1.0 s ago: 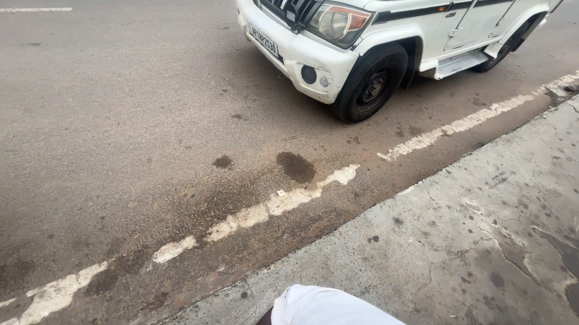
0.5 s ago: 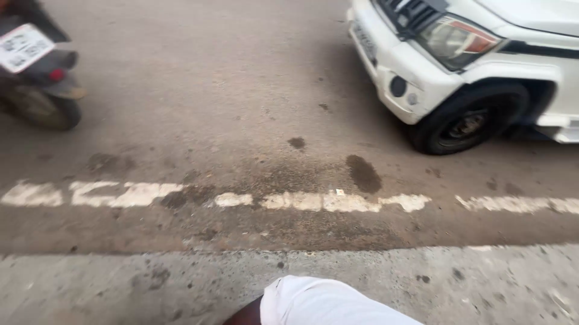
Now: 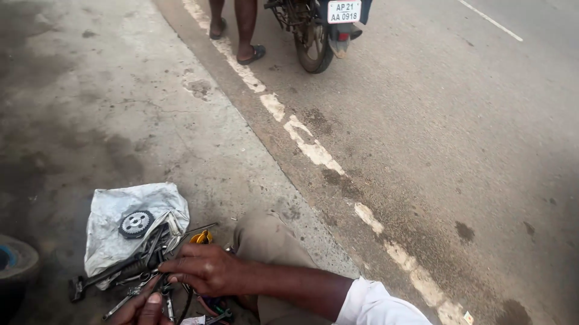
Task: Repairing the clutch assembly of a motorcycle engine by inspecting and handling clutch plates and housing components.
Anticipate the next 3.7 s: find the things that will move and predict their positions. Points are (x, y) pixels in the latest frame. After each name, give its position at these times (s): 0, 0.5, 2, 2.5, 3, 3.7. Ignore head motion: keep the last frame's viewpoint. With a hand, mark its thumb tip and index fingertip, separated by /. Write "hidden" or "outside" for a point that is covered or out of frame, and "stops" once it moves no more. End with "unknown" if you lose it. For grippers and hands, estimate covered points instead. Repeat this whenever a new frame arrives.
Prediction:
small dark metal part: (160, 281) (130, 286) hidden hidden hidden hidden
left hand: (152, 302)/(156, 289) (133, 292)/(136, 284) unknown
right hand: (173, 286)/(161, 275) (138, 298)/(129, 289) (386, 236)/(395, 221) outside outside unknown

